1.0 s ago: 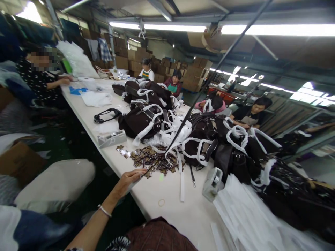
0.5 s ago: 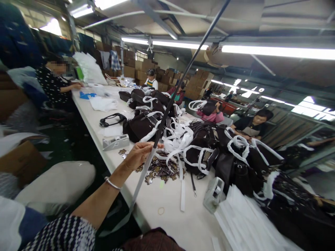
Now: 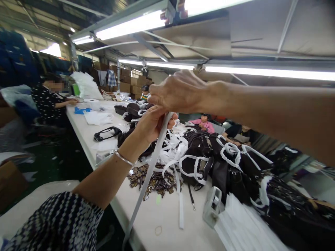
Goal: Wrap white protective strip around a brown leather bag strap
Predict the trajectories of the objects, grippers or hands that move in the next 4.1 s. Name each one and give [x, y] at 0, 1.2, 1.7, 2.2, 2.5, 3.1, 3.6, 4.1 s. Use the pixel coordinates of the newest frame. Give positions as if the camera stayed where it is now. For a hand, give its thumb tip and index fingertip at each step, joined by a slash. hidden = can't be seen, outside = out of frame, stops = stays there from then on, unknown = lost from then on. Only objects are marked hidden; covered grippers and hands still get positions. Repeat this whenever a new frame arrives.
dark brown leather strap: [154, 159] [203, 153] [211, 144] hidden hidden hidden hidden hidden
white protective strip: [150, 171] [182, 148] [193, 142] [186, 158] [182, 169] [185, 157] [181, 149] [184, 160]
left hand: [173, 103]/[172, 112] [176, 145]/[178, 144] [193, 149]/[194, 143] [187, 167]/[184, 172] [181, 165]/[178, 167] [184, 170]/[186, 175] [179, 154]/[178, 163] [177, 169]/[176, 169]

